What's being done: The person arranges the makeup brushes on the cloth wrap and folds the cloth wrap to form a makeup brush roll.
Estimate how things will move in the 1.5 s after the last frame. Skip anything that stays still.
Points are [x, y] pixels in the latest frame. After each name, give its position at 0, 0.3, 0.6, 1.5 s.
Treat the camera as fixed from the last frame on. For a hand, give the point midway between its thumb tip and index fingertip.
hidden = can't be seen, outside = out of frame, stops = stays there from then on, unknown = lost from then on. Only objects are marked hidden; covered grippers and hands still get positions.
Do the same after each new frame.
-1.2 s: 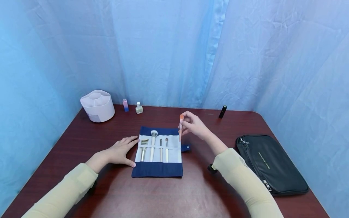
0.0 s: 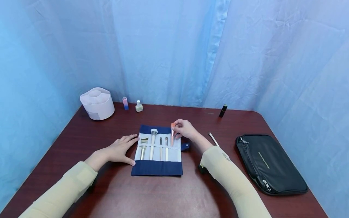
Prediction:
pink makeup brush with orange bristles: [172, 134] [172, 139] [171, 143] [171, 148]
right hand: [175, 127] [174, 130] [174, 135] [174, 139]

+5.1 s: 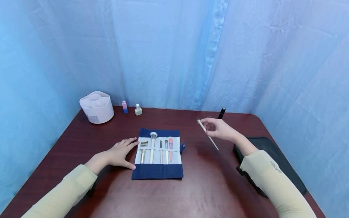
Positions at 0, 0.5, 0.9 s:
long thin white makeup brush: [208, 134] [193, 127] [185, 126]
right hand: [205, 127] [192, 119] [186, 116]

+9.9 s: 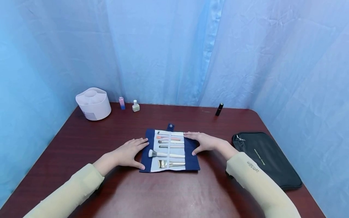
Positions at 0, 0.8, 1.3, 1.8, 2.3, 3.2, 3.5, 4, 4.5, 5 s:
navy cloth brush wrap: [169, 150] [170, 151] [170, 151] [170, 146] stops
left hand: [151, 154] [153, 158] [152, 160] [151, 153] [148, 140] [158, 151] [157, 151] [157, 151] [156, 143] [156, 139]
right hand: [189, 143] [189, 148] [192, 161] [193, 153] [192, 138] [191, 140] [189, 147] [191, 150] [192, 144] [191, 140]

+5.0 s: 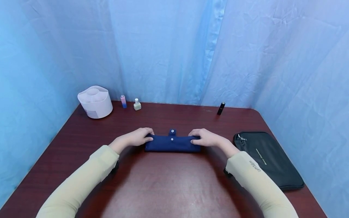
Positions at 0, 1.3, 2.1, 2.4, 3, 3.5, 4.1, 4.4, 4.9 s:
left hand: [157, 138] [163, 142] stops
right hand: [192, 139] [177, 132] [174, 134] [175, 137] [175, 141] stops

